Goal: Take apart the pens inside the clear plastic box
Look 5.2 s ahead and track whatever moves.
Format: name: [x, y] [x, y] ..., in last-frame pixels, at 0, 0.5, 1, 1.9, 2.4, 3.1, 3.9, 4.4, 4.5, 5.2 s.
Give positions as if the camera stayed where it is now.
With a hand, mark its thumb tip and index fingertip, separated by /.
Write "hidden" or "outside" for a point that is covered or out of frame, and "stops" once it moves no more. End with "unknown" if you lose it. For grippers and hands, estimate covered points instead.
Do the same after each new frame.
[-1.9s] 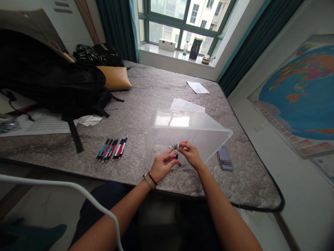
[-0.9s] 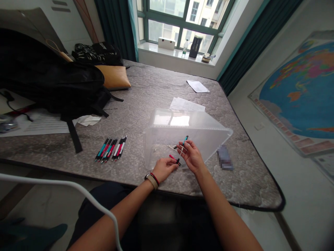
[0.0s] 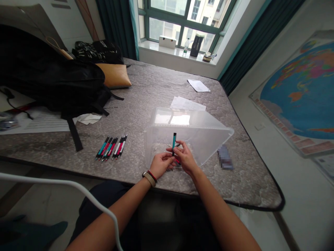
teal pen: [174, 142] [177, 143] [176, 143] [176, 146] [177, 148] [176, 148] [173, 168] [174, 165] [173, 160] [178, 160]
left hand: [177, 158]/[175, 157] [174, 156]/[172, 155] [174, 155]/[171, 155] [179, 162]/[174, 159] [179, 163]/[175, 160] [178, 161]/[176, 157] [177, 169]/[182, 171] [179, 171]/[181, 169] [179, 169]/[179, 163] [177, 168]/[181, 167]
right hand: [175, 149]/[176, 143] [174, 150]/[173, 148] [178, 147]/[173, 144] [175, 150]/[174, 148] [173, 153]/[174, 153] [171, 154]/[168, 153] [172, 146]/[169, 144] [175, 147]/[171, 146] [177, 146]/[173, 146] [185, 151]/[182, 149]

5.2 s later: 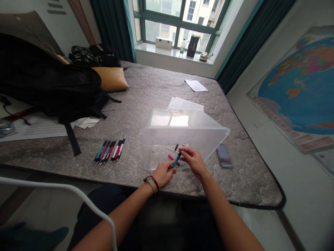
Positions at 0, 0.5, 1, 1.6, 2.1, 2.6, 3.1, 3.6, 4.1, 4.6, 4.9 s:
teal pen: [176, 161] [172, 157] [171, 159] [172, 160] [172, 159] [174, 160] [144, 184] [112, 161] [117, 155] [120, 150] [121, 148]
left hand: [176, 169]/[179, 167] [170, 161]/[174, 157] [168, 162]/[172, 158] [167, 163]/[171, 159] [168, 163]/[171, 159] [173, 166]/[175, 165] [141, 189]/[145, 184] [120, 169]/[120, 157] [130, 155]/[130, 148] [123, 157]/[118, 146] [106, 168]/[109, 162]
right hand: [182, 151]/[179, 149] [178, 152]/[179, 158] [177, 153]/[180, 162] [177, 153]/[179, 162] [176, 155]/[179, 163] [185, 149]/[181, 158] [181, 167]/[180, 174] [184, 173]/[184, 176] stops

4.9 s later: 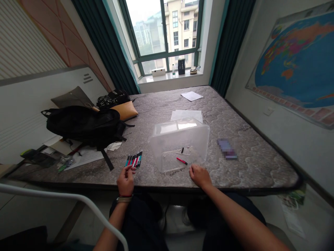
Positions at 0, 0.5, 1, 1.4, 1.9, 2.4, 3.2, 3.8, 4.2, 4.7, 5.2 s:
red pen barrel: [182, 161] [182, 161] [182, 161] [182, 161] [182, 161] [182, 161] [184, 155] [175, 156] [179, 158] [175, 156] [179, 159]
left hand: [132, 169]/[133, 166] [185, 169]/[188, 169] [185, 166]/[186, 170] [184, 164]/[184, 167] [182, 163]/[184, 163] [174, 156]/[178, 156] [178, 156]/[180, 157] [173, 155]/[175, 157] [177, 155]/[177, 161] [173, 152]/[174, 159] [179, 155]/[179, 162]
right hand: [191, 169]/[193, 171] [192, 169]/[193, 171] [187, 158]/[187, 160] [186, 150]/[185, 151] [187, 154]/[183, 152] [187, 151]/[188, 148] [183, 157]/[184, 155] [191, 159]/[186, 155] [179, 150]/[177, 149] [180, 150]/[181, 150] [180, 150]/[181, 150]

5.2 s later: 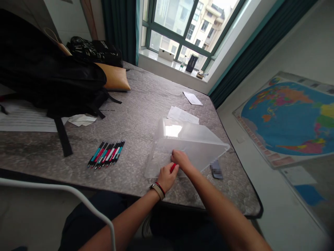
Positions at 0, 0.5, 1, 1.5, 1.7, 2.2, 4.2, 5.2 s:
left hand: [179, 166]/[176, 174] [177, 166]/[178, 159] [180, 167]/[177, 168] [174, 165]/[169, 170] [173, 164]/[168, 169] [172, 166]/[168, 171] [189, 192]/[191, 190] [181, 166]/[174, 171]
right hand: [174, 156]/[173, 155] [178, 162]/[178, 163] [183, 167]/[184, 168] [178, 173]/[176, 172] [175, 173]/[173, 171] [172, 172]/[170, 172] [160, 157]/[155, 157] [183, 161]/[181, 158]

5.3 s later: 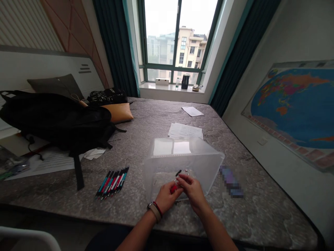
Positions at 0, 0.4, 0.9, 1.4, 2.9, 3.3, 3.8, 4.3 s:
red pen barrel: [174, 188] [175, 190] [169, 190] [167, 188] [154, 181] [165, 185] [166, 185] [168, 190]
thin white ink refill: hidden hidden hidden hidden [174, 183] [176, 180] [180, 177] [171, 185]
left hand: [182, 189]/[179, 193] [182, 188]/[182, 189] [177, 186]/[175, 187] [174, 184]/[174, 185] [160, 174]/[166, 177] [169, 184]/[173, 185] [172, 181]/[175, 187] [174, 186]/[176, 191]
right hand: [179, 180]/[179, 177] [183, 180]/[184, 176] [179, 182]/[181, 177] [177, 184]/[176, 185] [181, 180]/[179, 177] [175, 189]/[173, 189] [183, 173]/[181, 171] [176, 188]/[172, 185]

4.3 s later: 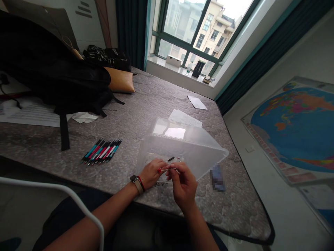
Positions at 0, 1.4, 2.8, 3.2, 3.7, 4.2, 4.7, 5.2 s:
red pen barrel: [160, 170] [160, 169] [158, 170] [155, 164] [156, 164] [164, 172] [163, 165] [165, 171]
thin white ink refill: [167, 167] hidden hidden [162, 162] [158, 155] hidden hidden hidden
left hand: [168, 168]/[167, 173] [168, 169]/[167, 172] [167, 170]/[166, 174] [163, 160]/[166, 164] [165, 163]/[163, 165] [169, 172]/[166, 178] [168, 165]/[170, 169] [169, 172]/[171, 176]
right hand: [173, 172]/[171, 167] [167, 176]/[161, 169] [163, 175]/[159, 173] [182, 162]/[181, 158] [179, 165]/[180, 159] [178, 161]/[176, 160] [185, 154]/[183, 153] [173, 160]/[174, 159]

